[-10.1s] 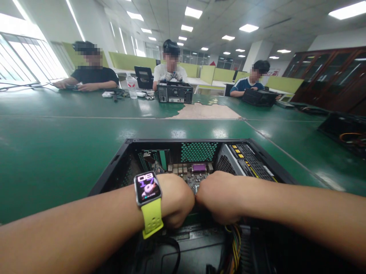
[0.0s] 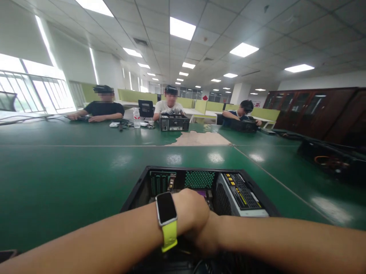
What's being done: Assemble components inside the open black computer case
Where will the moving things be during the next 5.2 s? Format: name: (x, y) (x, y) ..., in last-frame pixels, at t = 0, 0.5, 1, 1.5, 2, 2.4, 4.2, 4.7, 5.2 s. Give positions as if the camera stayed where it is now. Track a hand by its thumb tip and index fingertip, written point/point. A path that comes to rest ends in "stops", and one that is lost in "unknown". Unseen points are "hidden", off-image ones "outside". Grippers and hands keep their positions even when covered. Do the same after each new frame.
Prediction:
green RAM stick: hidden hidden (192, 223) (205, 248) (198, 233) hidden hidden hidden hidden
left hand: (190, 224)/(192, 220) (177, 243)/(180, 226) (181, 232)/(181, 229) (182, 214)/(180, 217) (183, 220)/(177, 221) (177, 253)/(180, 240) (170, 259)/(178, 250) (173, 260)/(183, 247) (177, 256)/(183, 243)
right hand: (197, 259)/(191, 248) (206, 249)/(200, 239) (209, 233)/(204, 232) (201, 234)/(196, 242) (206, 229)/(200, 232) (207, 234)/(204, 229) (212, 252)/(206, 242) (214, 250)/(205, 237) (216, 251)/(206, 237)

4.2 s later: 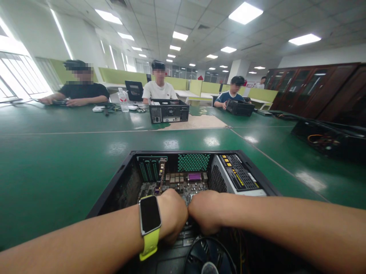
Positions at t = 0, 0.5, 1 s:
left hand: (160, 244)/(170, 234) (164, 245)/(175, 230) (167, 242)/(174, 228)

